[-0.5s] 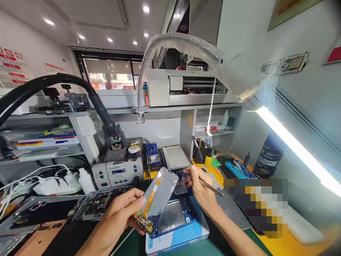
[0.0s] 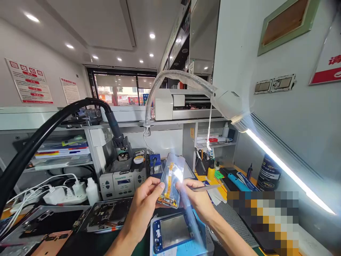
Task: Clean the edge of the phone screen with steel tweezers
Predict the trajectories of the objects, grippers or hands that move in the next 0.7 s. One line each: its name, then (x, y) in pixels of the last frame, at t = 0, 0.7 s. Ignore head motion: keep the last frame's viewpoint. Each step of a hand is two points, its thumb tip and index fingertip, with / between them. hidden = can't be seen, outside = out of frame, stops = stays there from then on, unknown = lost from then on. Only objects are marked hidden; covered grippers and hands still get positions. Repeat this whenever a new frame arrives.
phone screen with orange flex cable: (171, 181) (160, 213)
steel tweezers: (204, 188) (193, 200)
left hand: (166, 182)/(166, 187) (154, 210)/(165, 197)
right hand: (177, 181)/(179, 195) (172, 208)/(175, 221)

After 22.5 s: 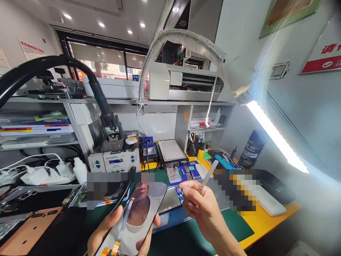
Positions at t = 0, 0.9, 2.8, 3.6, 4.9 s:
phone screen with orange flex cable: (136, 222) (136, 223) (173, 237) (135, 187) (122, 191)
steel tweezers: (207, 178) (190, 215) (214, 200) (196, 175) (181, 188)
left hand: (128, 204)/(156, 211) (130, 206)/(160, 212) outside/(169, 210) (123, 166)/(155, 176) (102, 181)/(135, 174)
right hand: (184, 186)/(181, 188) (188, 228)/(190, 236) (199, 216)/(205, 231) (194, 159)/(186, 176) (162, 199)/(159, 196)

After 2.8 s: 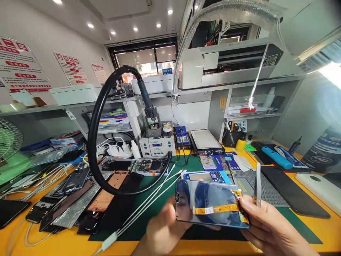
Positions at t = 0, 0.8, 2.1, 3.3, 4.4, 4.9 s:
phone screen with orange flex cable: (211, 204) (176, 162) (166, 164) stops
steel tweezers: (257, 186) (235, 160) (217, 168) (218, 178) (219, 170) (220, 170)
left hand: (178, 201)/(206, 183) (166, 146)/(192, 156) (152, 155)/(175, 153) stops
right hand: (238, 197)/(245, 212) (232, 144)/(223, 160) (199, 176)/(196, 173) (200, 183)/(197, 176) (198, 176)/(195, 175) (198, 174)/(197, 172)

